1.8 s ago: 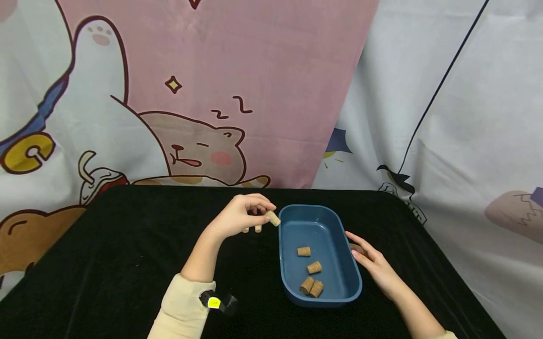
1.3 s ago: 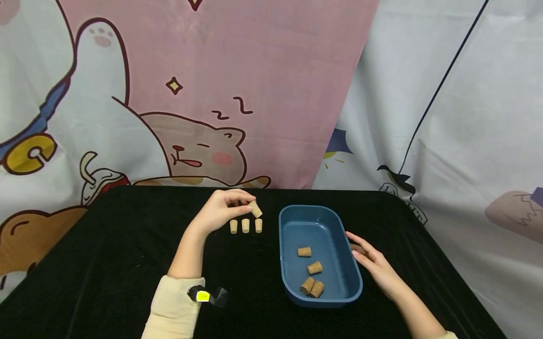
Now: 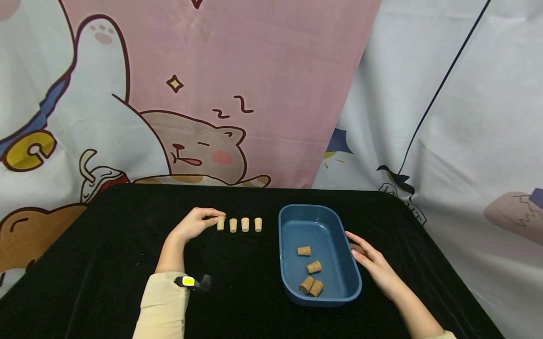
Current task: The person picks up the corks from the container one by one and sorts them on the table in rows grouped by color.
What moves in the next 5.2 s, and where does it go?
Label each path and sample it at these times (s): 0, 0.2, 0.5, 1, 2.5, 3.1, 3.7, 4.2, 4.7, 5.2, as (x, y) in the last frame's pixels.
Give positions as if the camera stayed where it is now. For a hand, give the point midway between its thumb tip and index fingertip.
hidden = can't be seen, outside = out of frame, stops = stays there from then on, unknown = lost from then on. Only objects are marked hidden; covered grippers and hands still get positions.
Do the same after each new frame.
brown cork: (304, 250) (304, 250) (304, 250) (304, 250) (304, 250) (304, 250) (304, 250) (304, 249) (308, 246) (312, 236)
left hand: (227, 218) (227, 218) (227, 219) (227, 219) (309, 233) (318, 247) (316, 250) (311, 252) (316, 248) (320, 239)

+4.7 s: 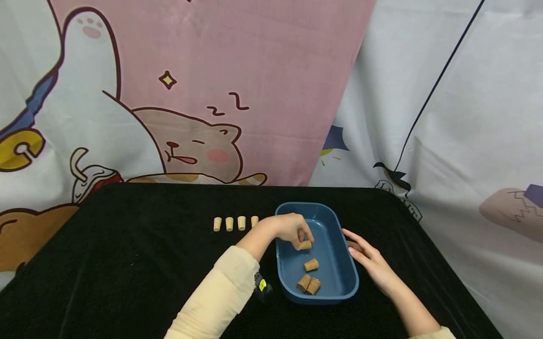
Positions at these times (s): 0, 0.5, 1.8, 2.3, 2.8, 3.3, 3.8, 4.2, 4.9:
brown cork: (305, 245) (309, 235) (269, 220) (256, 229) (254, 238) stops
left hand: (313, 246) (317, 237) (278, 223) (264, 231) (262, 240) (262, 242) (263, 244) (263, 243) (272, 235)

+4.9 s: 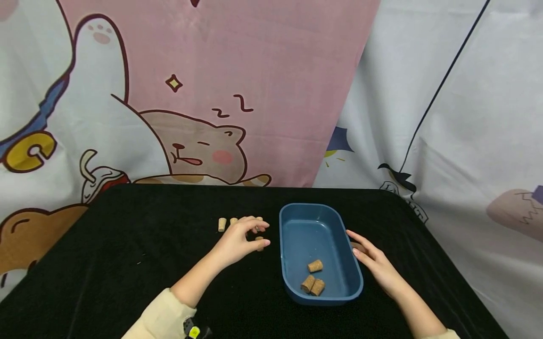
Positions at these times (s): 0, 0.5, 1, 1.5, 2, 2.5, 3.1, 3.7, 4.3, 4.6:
brown cork: (316, 266) (316, 266) (316, 266) (316, 266) (316, 266) (319, 266) (321, 252) (300, 237) (267, 231) (255, 234)
left hand: (276, 235) (307, 242) (326, 257) (325, 264) (323, 268) (327, 267) (330, 255) (308, 240) (273, 234) (261, 236)

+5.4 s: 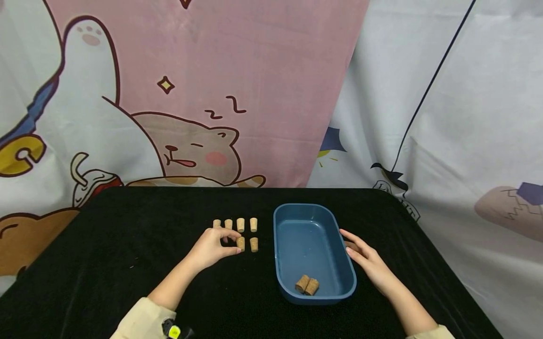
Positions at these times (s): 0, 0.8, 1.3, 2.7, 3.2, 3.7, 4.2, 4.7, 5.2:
brown cork: (311, 286) (311, 286) (311, 286) (311, 286) (311, 286) (311, 289) (311, 289) (316, 282) (312, 263)
left hand: (247, 245) (246, 246) (251, 238) (325, 279) (324, 283) (322, 288) (321, 290) (327, 279) (320, 259)

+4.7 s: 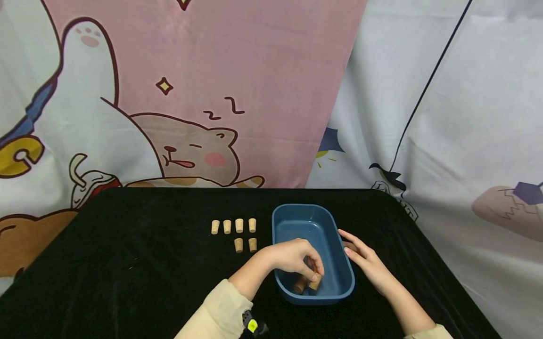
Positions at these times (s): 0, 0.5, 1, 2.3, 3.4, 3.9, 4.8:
brown cork: (315, 282) (310, 263) (281, 247) (228, 243) (226, 248) stops
left hand: (326, 279) (318, 259) (289, 246) (235, 239) (233, 243) (250, 234) (306, 272)

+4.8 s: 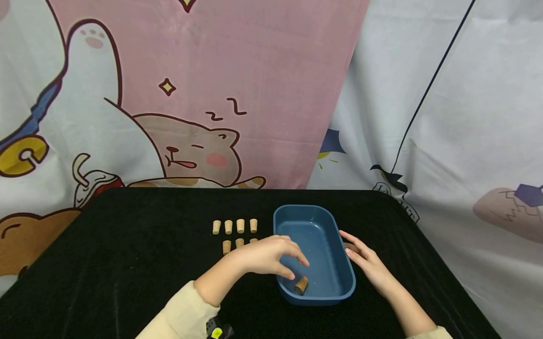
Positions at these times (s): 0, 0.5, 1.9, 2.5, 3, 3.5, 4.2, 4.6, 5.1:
brown cork: (301, 285) (301, 285) (306, 288) (314, 274) (310, 257) (295, 245) (247, 241) (217, 244) (204, 247)
left hand: (307, 273) (312, 285) (316, 291) (323, 276) (317, 259) (301, 247) (253, 242) (221, 243) (209, 244)

